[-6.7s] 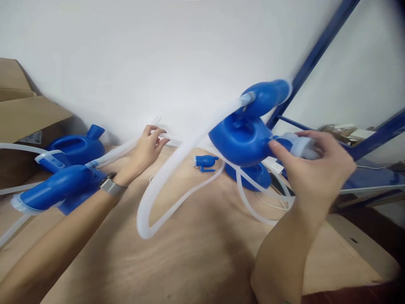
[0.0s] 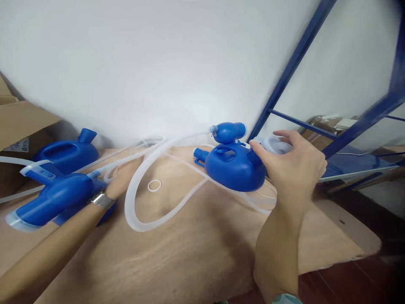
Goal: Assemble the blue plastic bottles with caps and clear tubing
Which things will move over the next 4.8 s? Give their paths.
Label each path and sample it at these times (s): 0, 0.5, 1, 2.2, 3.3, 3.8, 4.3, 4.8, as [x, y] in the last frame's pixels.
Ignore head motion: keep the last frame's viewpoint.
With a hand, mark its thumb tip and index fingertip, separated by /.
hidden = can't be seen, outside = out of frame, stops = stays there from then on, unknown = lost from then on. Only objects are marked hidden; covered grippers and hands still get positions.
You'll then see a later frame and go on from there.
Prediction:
blue plastic bottle with handle and clear cap: [234, 167] [214, 170] [210, 177] [203, 181] [219, 219] [210, 201] [213, 199] [213, 203]
large blue funnel attachment: [228, 133] [207, 138] [215, 150] [205, 158] [232, 177] [218, 171] [218, 169] [217, 173]
clear corrugated tube: [142, 169] [129, 168] [143, 187] [149, 158] [139, 194] [147, 189] [143, 183] [140, 190]
small metal hose clamp: [214, 133] [192, 138] hidden [182, 159] [224, 175] [213, 176] [203, 178] [199, 173]
right hand: [256, 140]/[272, 133] [225, 147]/[236, 139] [227, 176]/[240, 171] [203, 170]/[201, 147] [226, 192]/[222, 169] [217, 184]/[214, 161] [215, 178]/[210, 161] [215, 185]/[205, 162]

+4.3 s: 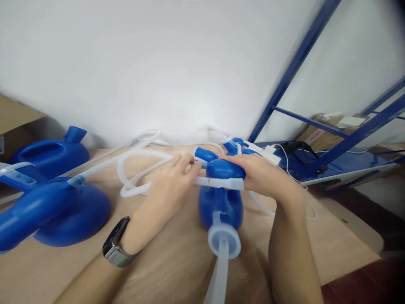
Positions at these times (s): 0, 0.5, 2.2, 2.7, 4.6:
large blue funnel attachment: [225, 171] [224, 176] [229, 168] [227, 170] [222, 178]
clear corrugated tube: [139, 190] [136, 198] [147, 167] [141, 188] [150, 181]
left hand: [189, 174]/[198, 168] [203, 180]/[209, 166] [175, 167]/[178, 161] [195, 169]/[197, 166] [196, 175]/[202, 170]
right hand: [223, 181]/[215, 162] [223, 189]/[210, 164] [224, 180]/[219, 156] [221, 183]/[216, 160] [219, 196]/[209, 168]

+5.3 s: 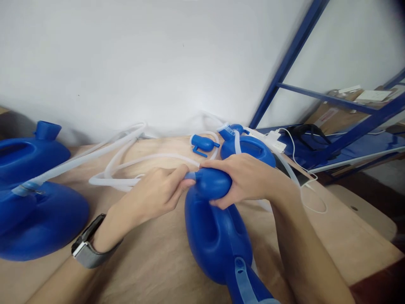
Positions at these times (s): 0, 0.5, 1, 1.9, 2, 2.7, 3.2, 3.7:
blue plastic bottle with handle and clear cap: [217, 232] [216, 226] [218, 224] stops
large blue funnel attachment: [213, 183] [211, 180] [220, 173] [220, 173] [220, 173] [215, 174] stops
clear corrugated tube: [123, 183] [124, 185] [131, 165] [142, 162] [143, 162] [137, 167] [137, 162] [139, 163]
left hand: [191, 178]/[182, 186] [197, 170]/[184, 186] [173, 172]/[167, 190] [195, 167]/[191, 184] [199, 169]/[193, 187] [204, 176]/[191, 190] [195, 170]/[194, 188] [190, 173]/[180, 186]
right hand: [209, 201]/[199, 169] [209, 196]/[201, 167] [215, 191]/[204, 160] unknown

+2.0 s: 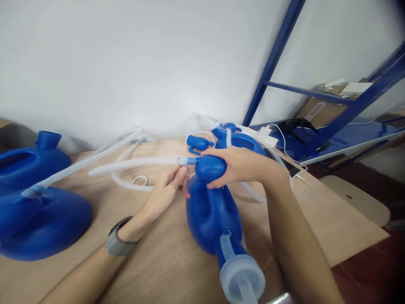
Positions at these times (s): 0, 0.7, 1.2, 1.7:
left hand: [190, 165]/[186, 182] [194, 170]/[183, 184] [187, 166]/[187, 183] [183, 169]/[174, 181]

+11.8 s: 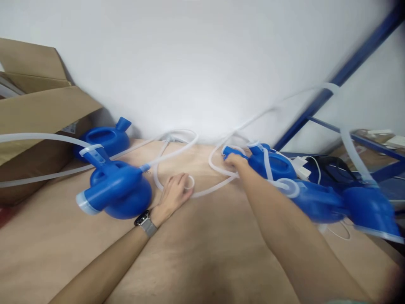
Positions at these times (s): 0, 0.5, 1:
right hand: [215, 153]/[223, 150] [222, 161]/[236, 148] unknown

